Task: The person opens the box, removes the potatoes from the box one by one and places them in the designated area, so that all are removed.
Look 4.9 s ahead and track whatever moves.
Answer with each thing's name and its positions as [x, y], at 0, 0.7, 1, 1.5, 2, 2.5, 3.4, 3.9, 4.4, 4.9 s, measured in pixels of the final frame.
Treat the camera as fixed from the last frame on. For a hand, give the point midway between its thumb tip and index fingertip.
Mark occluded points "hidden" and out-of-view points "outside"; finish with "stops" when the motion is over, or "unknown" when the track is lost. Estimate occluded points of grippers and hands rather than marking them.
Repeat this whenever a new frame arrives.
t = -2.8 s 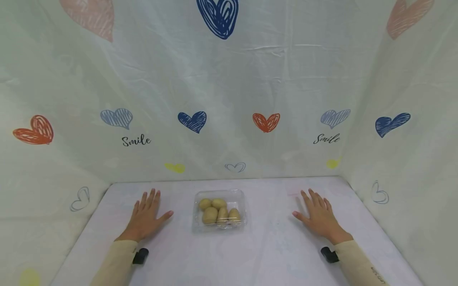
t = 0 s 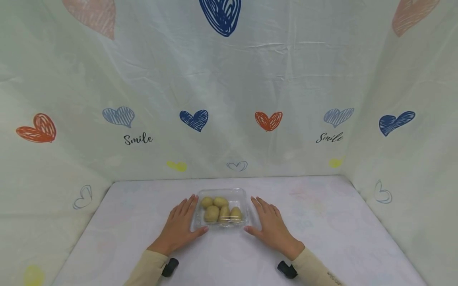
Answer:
right hand: [247, 214] [239, 215] stops

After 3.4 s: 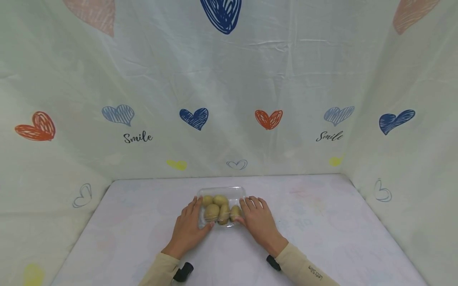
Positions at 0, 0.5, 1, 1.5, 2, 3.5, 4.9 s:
clear plastic box with hinged lid: [222, 207] [222, 206] [221, 206] [222, 206] [222, 206] [222, 203] [221, 193]
left hand: [203, 212] [203, 212] [202, 213] [202, 213] [200, 214] [193, 210] [193, 211]
right hand: [235, 211] [236, 212] [236, 213] [237, 212] [236, 213] [241, 195] [240, 191]

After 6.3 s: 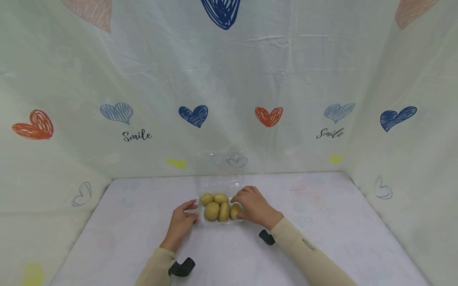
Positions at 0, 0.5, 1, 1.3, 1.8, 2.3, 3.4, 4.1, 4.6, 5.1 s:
egg-shaped yellow potato: [235, 211] [235, 211] [235, 210] [235, 209] [235, 209] [237, 203] [265, 195] [273, 199] stops
right hand: [232, 213] [232, 216] [231, 211] [231, 212] [232, 211] [233, 205] [261, 198] [270, 201] stops

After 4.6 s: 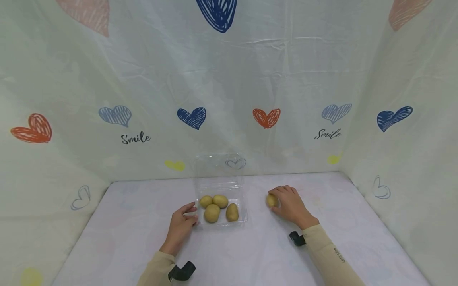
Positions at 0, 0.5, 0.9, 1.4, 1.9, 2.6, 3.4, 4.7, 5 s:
oblong darker yellow potato: [232, 212] [232, 212] [232, 212] [232, 212] [232, 212] [232, 212] [228, 210] [244, 202] [255, 199]
right hand: [269, 203] [268, 202] [264, 201] [246, 204] [233, 209] [229, 214] [230, 214] [240, 205] [248, 203]

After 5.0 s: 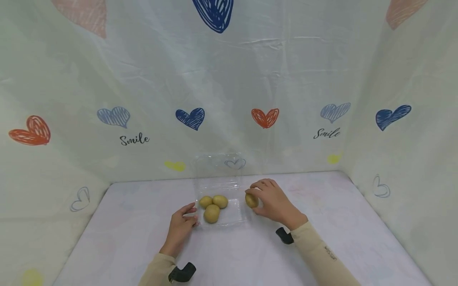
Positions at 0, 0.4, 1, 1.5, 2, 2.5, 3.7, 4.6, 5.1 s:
oblong darker yellow potato: [252, 199] [264, 198] [278, 199] [283, 199] [284, 200] [284, 199] hidden [284, 199] [284, 199]
right hand: [248, 203] [261, 202] [277, 201] [281, 201] [281, 202] [282, 202] [273, 200] [243, 204] [230, 204]

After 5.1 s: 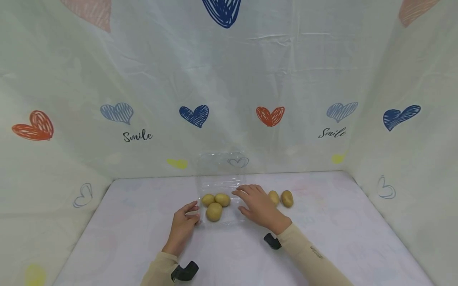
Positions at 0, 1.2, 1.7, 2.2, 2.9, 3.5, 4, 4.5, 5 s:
oval yellow potato: [223, 199] [222, 199] [226, 204] [230, 207] [239, 201] [262, 199] [280, 200] [292, 199] [300, 199]
right hand: [233, 203] [222, 204] [222, 206] [225, 209] [234, 203] [258, 201] [278, 202] [291, 202] [299, 201]

